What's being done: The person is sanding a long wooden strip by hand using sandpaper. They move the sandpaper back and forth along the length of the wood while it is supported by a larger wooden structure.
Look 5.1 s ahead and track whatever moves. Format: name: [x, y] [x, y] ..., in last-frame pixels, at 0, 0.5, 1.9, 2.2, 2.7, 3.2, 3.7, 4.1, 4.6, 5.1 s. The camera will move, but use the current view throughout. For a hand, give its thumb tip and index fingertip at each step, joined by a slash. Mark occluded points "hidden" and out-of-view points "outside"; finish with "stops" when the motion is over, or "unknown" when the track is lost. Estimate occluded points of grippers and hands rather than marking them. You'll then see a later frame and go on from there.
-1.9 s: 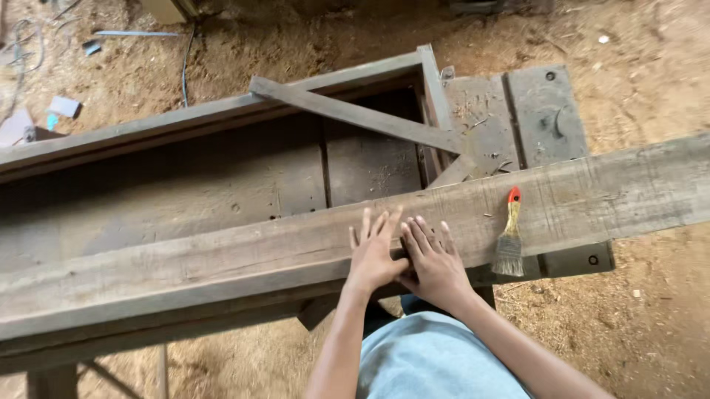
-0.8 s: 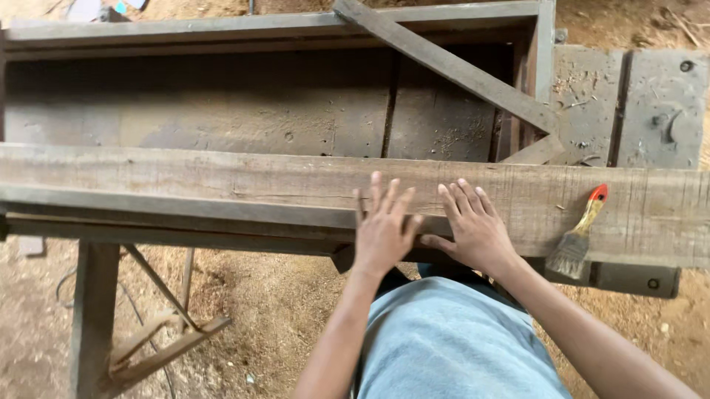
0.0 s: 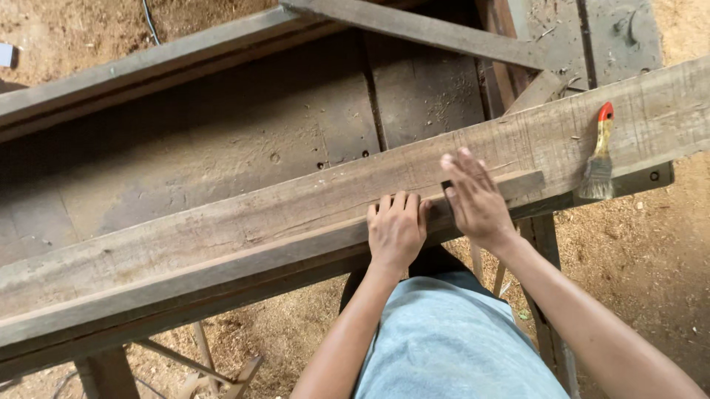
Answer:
small dark piece of sandpaper: [450, 193] [457, 187] [497, 183] [448, 196] [424, 203] [441, 198] [423, 200] stops
left hand: [429, 200]/[416, 203] [421, 187]/[409, 202] [402, 184]/[396, 200] [400, 188]/[394, 204] [405, 188]/[398, 200] [398, 180]/[392, 193] stops
right hand: [446, 187]/[443, 155] [449, 190]/[444, 160] [492, 199]/[478, 154] [450, 214]/[433, 170] [426, 218]/[411, 171] [434, 221]/[422, 168] [438, 214]/[414, 168] [430, 219]/[414, 171] [420, 223]/[406, 172] [438, 216]/[419, 174]

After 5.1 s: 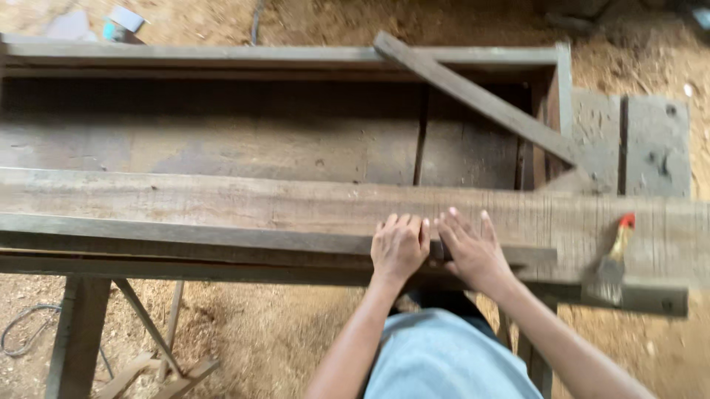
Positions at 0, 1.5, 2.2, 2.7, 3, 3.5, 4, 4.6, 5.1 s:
small dark piece of sandpaper: [439, 250] [484, 257] [504, 258] [486, 257] [477, 256] [402, 250] [409, 251] [468, 259] [531, 260]
left hand: [426, 222]/[417, 230] [491, 267]/[486, 236] [490, 257]/[499, 237] [473, 258]/[482, 234] [462, 258]/[472, 237] [382, 250]/[399, 228] [393, 250]/[407, 233] [453, 257]/[463, 238] [514, 262]/[521, 242]
right hand: [447, 267]/[441, 223] [479, 270]/[473, 215] [508, 273]/[501, 234] [492, 270]/[487, 234] [481, 268]/[477, 234] [412, 256]/[404, 223] [424, 259]/[418, 226] [476, 272]/[474, 238] [534, 272]/[532, 238]

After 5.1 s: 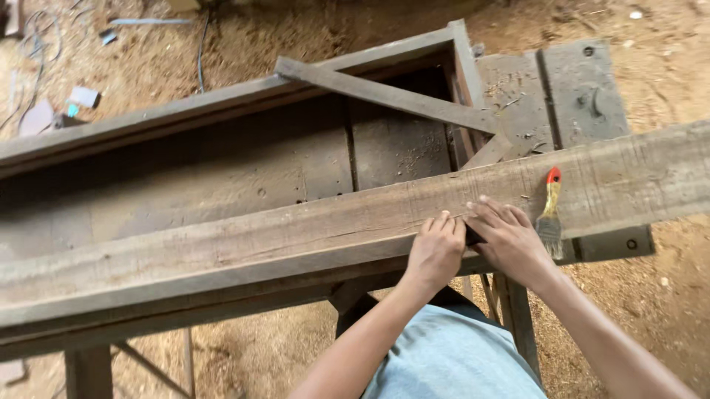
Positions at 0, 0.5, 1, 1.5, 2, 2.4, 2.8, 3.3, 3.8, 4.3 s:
small dark piece of sandpaper: [472, 235] [461, 239] [436, 243] [357, 254] [305, 264] [300, 262] [293, 261] [271, 268] [238, 282] [242, 279]
left hand: [455, 241]/[458, 220] [445, 245]/[443, 223] [420, 248]/[419, 223] [346, 262]/[350, 239] [289, 274]/[291, 249] [279, 272]/[285, 250] [271, 270]/[278, 255] [253, 284]/[256, 261] [223, 292]/[225, 266] [236, 295]/[231, 270]
right hand: [479, 246]/[468, 214] [463, 249]/[452, 219] [444, 252]/[430, 222] [369, 257]/[358, 233] [320, 275]/[306, 243] [315, 274]/[304, 243] [313, 268]/[296, 240] [288, 275]/[274, 251] [257, 284]/[248, 257] [258, 286]/[244, 254]

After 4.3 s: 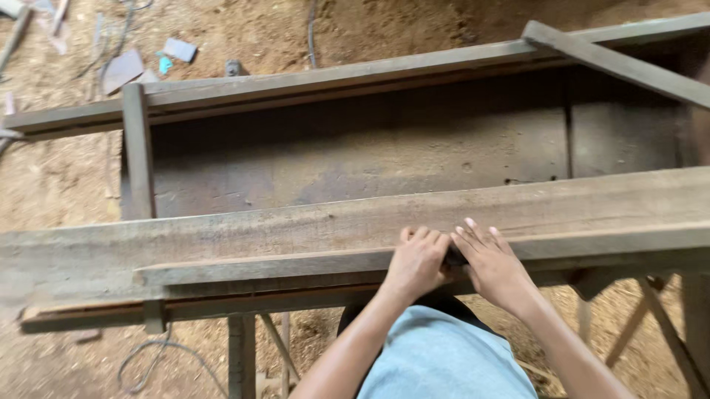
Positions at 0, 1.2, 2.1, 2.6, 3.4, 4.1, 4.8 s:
small dark piece of sandpaper: [455, 255] [231, 276] [193, 285] [237, 281] [360, 254] [469, 261] [550, 258]
left hand: [452, 271]/[444, 244] [205, 285]/[216, 249] [185, 297]/[167, 258] [227, 292]/[215, 255] [350, 275]/[354, 265] [467, 259]/[469, 255] [549, 251]/[552, 251]
right hand: [471, 264]/[453, 229] [244, 273]/[227, 248] [197, 288]/[180, 255] [245, 289]/[237, 251] [372, 287]/[368, 243] [461, 284]/[466, 229] [527, 274]/[564, 229]

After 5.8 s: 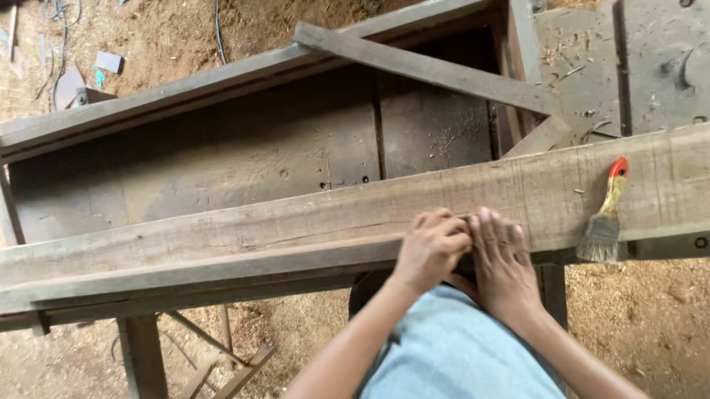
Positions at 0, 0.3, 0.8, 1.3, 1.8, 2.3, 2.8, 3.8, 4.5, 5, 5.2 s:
small dark piece of sandpaper: [468, 244] [495, 235] [495, 236] [489, 230] [477, 230] [449, 229] [418, 235] [311, 252] [245, 263] [229, 267] [220, 269]
left hand: [467, 246]/[466, 243] [487, 247]/[488, 246] [494, 240]/[492, 236] [482, 243]/[485, 237] [470, 245]/[472, 237] [442, 250]/[445, 233] [413, 251]/[413, 238] [294, 263]/[296, 249] [229, 270]/[231, 259] [212, 275]/[209, 263] [191, 263]/[192, 256]
right hand: [450, 274]/[478, 216] [479, 274]/[500, 217] [489, 259]/[496, 203] [481, 254]/[489, 205] [474, 250]/[479, 204] [458, 243]/[451, 207] [428, 250]/[419, 210] [325, 262]/[314, 228] [261, 261]/[246, 234] [250, 270]/[238, 237] [219, 288]/[216, 236]

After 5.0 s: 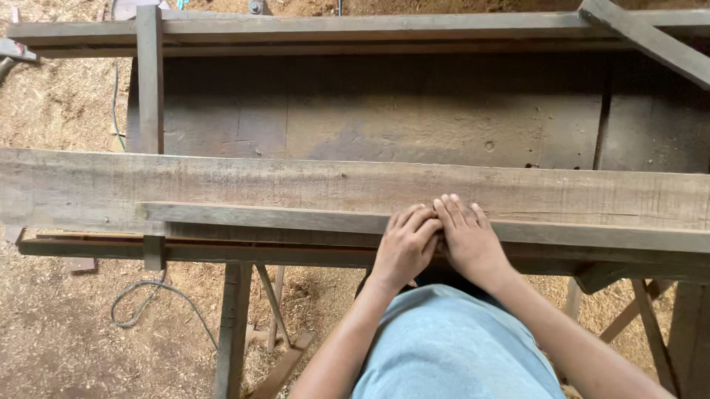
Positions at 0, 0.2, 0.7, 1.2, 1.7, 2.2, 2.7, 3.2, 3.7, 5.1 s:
small dark piece of sandpaper: [439, 231] [422, 231] [401, 231] [293, 228] [214, 197] [223, 226] [281, 229] [286, 226] [327, 232] [367, 235]
left hand: [435, 235]/[437, 221] [410, 217]/[402, 210] [381, 217]/[375, 208] [257, 212]/[258, 201] [184, 210]/[183, 178] [206, 206]/[205, 182] [235, 215]/[228, 198] [273, 214]/[273, 201] [279, 237]/[284, 210] [341, 250]/[363, 208]
right hand: [442, 239]/[441, 201] [410, 252]/[427, 194] [391, 258]/[397, 201] [282, 253]/[295, 199] [204, 236]/[173, 191] [221, 253]/[223, 195] [259, 256]/[282, 196] [266, 261]/[289, 199] [293, 256]/[327, 192] [359, 259]/[376, 203]

